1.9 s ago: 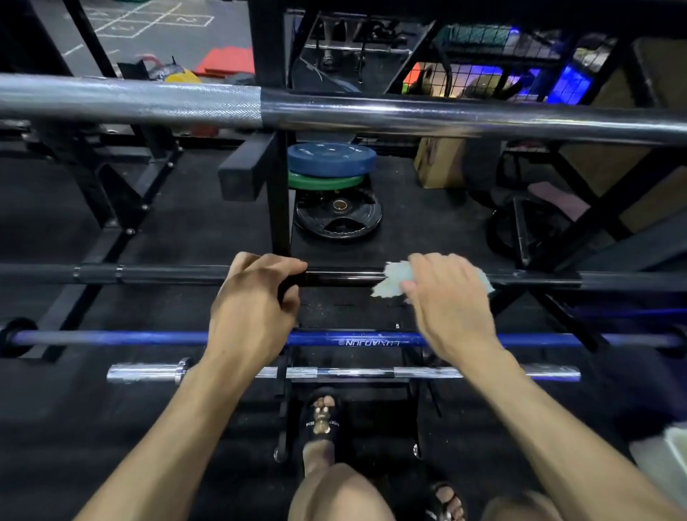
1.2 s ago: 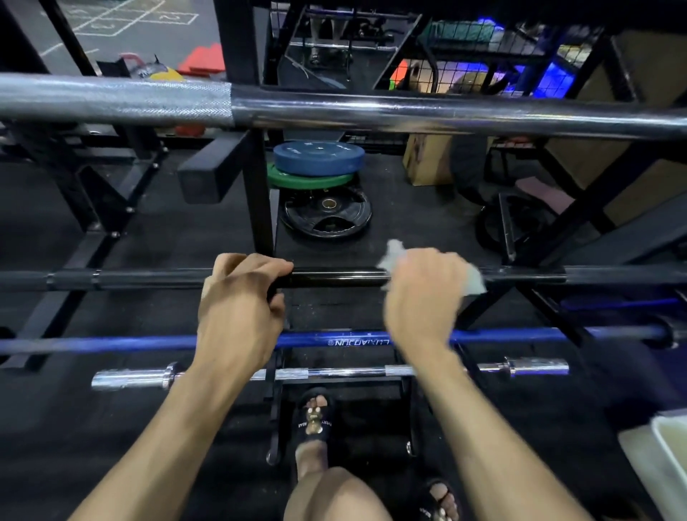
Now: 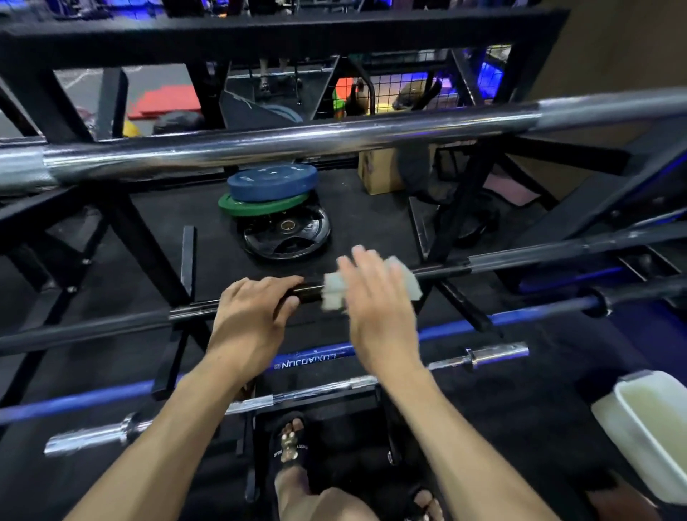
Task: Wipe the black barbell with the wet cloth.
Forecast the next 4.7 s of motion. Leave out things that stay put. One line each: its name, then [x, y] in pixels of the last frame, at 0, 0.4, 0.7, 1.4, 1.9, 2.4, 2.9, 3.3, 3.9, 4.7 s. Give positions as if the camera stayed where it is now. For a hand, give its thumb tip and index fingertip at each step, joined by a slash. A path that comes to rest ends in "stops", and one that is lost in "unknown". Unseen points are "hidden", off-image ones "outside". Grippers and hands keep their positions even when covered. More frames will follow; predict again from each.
pale blue-grey cloth: [370, 284] [361, 284] [376, 272] [363, 280] [260, 298] [261, 374] outside outside [657, 201] [576, 257]
left hand: [292, 295]/[298, 277] [276, 295]/[288, 260] [162, 324]/[185, 277] [153, 365]/[174, 353] [142, 358]/[165, 348] [200, 385]/[221, 362] outside outside [527, 262]/[525, 246] [516, 265]/[511, 240]
right hand: [360, 299]/[352, 259] [351, 296]/[340, 267] [338, 266]/[344, 286] [348, 280]/[356, 276] [255, 308]/[261, 278] [286, 336]/[275, 376] outside/[639, 385] outside/[675, 380] [642, 212]/[642, 199] [575, 246]/[569, 248]

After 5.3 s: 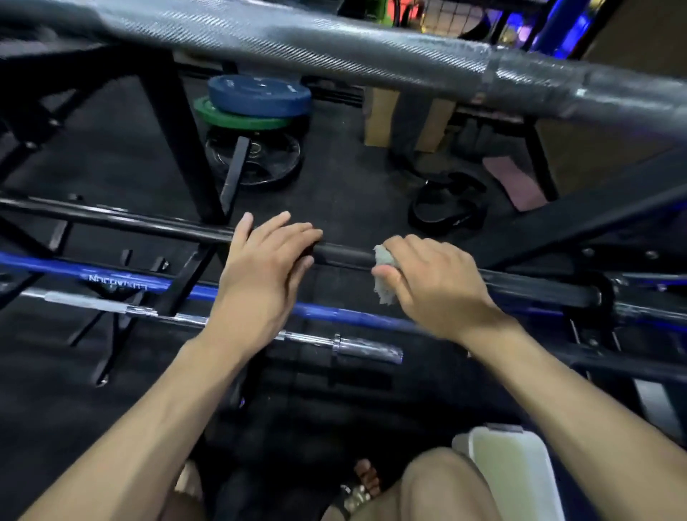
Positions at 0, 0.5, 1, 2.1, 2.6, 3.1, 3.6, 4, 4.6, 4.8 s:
pale blue-grey cloth: [385, 273] [383, 264] [374, 277] [373, 269] [498, 268] [488, 290] [462, 287] [474, 281] [468, 291] [473, 287]
left hand: [306, 252]/[315, 232] [307, 249]/[317, 225] [305, 246]/[317, 216] [307, 254]/[317, 224] [344, 232]/[348, 230] [386, 239]/[389, 243] [403, 242]/[399, 256] [408, 241]/[403, 252] stops
right hand: [379, 264]/[394, 258] [385, 269]/[400, 255] [385, 247]/[392, 256] [387, 237]/[385, 255] [518, 239]/[490, 252] [494, 274]/[484, 271] [458, 255]/[461, 273] [475, 269]/[468, 272] [477, 243]/[492, 281] [476, 270]/[466, 282]

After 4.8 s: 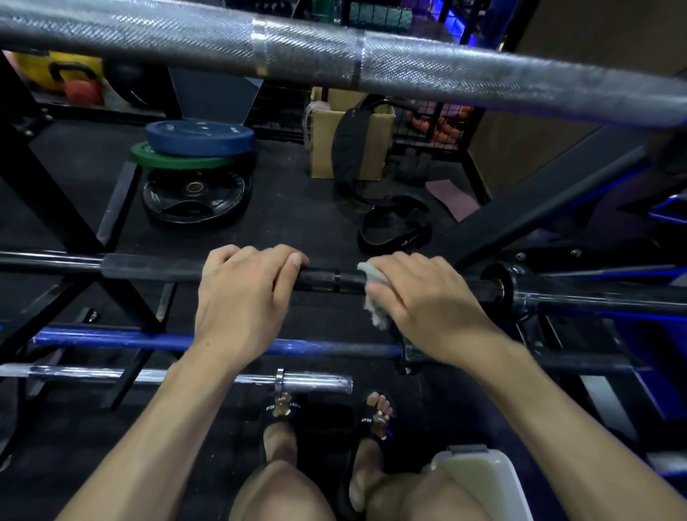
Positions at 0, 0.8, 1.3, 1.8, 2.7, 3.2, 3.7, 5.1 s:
pale blue-grey cloth: [375, 293] [354, 286] [338, 281] [324, 288] [375, 278] [372, 266] [380, 262] [382, 293]
right hand: [371, 275]/[370, 289] [340, 278]/[362, 292] [342, 264]/[350, 281] [338, 237]/[348, 267] [380, 282]/[384, 282] [383, 245]/[391, 277] [375, 265]/[384, 278] [378, 246]/[391, 257]

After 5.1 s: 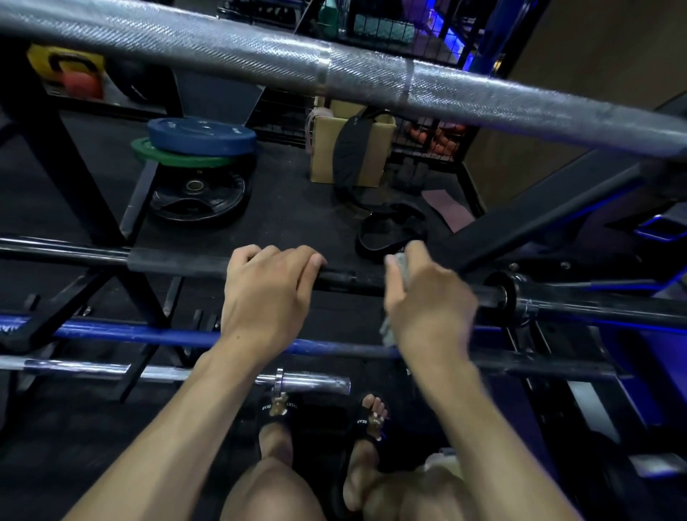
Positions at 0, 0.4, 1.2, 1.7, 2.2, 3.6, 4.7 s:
pale blue-grey cloth: [394, 295] [415, 293] [287, 263] [331, 264] [433, 294] [442, 301] [447, 308]
left hand: [312, 251]/[316, 269] [300, 249]/[309, 230] [272, 264]/[289, 204] [256, 250]/[269, 199] [265, 251]/[282, 220] [387, 270]/[382, 279] [387, 270]/[383, 281]
right hand: [393, 250]/[404, 262] [422, 247]/[435, 264] [285, 266]/[295, 254] [336, 241]/[347, 244] [443, 259]/[455, 273] [449, 304]/[448, 289] [466, 289]/[465, 272]

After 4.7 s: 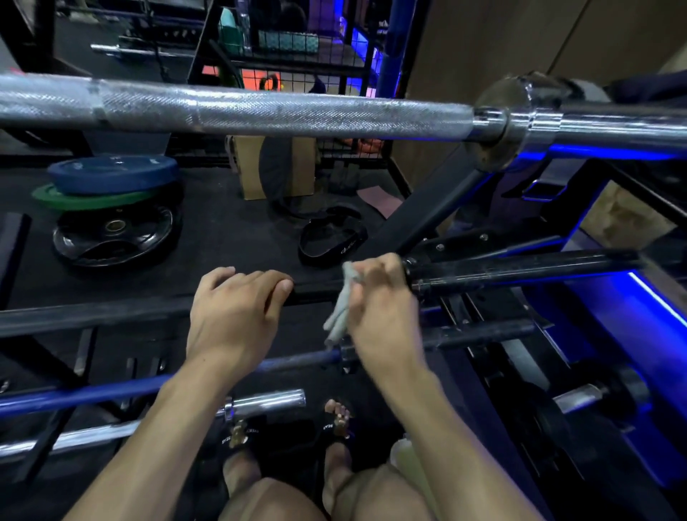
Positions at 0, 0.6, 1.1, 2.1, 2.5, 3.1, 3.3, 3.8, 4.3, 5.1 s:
pale blue-grey cloth: [343, 303] [406, 351] [446, 337] [400, 257] [394, 255] [396, 252] [404, 252] [427, 294] [427, 303] [415, 262]
left hand: [280, 278]/[284, 289] [366, 310]/[361, 299] [389, 279]/[390, 275] [406, 273]/[396, 261] [408, 278]/[392, 259] [409, 277]/[392, 259] [407, 277]/[391, 259] [409, 275]/[394, 261] [406, 273]/[395, 267] [403, 271]/[392, 279]
right hand: [357, 281]/[353, 265] [429, 331]/[424, 327] [454, 322]/[461, 311] [424, 260]/[392, 242] [410, 249]/[385, 243] [405, 244]/[390, 243] [417, 248]/[401, 245] [448, 292]/[425, 286] [441, 293]/[419, 289] [421, 250]/[406, 251]

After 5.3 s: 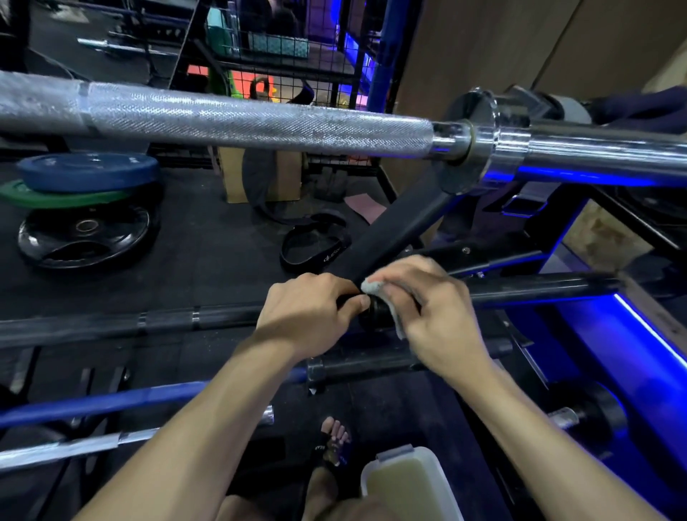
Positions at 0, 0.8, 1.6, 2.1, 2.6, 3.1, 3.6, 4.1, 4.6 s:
pale blue-grey cloth: [382, 298] [417, 282] [369, 287] [386, 271] [369, 267] [376, 284] [377, 285] [368, 272] [371, 277]
left hand: [367, 290]/[359, 296] [367, 287]/[359, 295] [359, 289]/[350, 301] [367, 305]/[358, 284] [369, 304]/[357, 293] [364, 302]/[350, 297] [371, 313]/[356, 291] [372, 308]/[354, 293] [372, 305]/[355, 293]
right hand: [386, 284]/[373, 282] [428, 256]/[413, 251] [367, 279]/[357, 280] [386, 262]/[384, 260] [374, 259]/[369, 260] [385, 286]/[374, 276] [382, 286]/[374, 277] [375, 266]/[367, 264] [377, 278]/[370, 268]

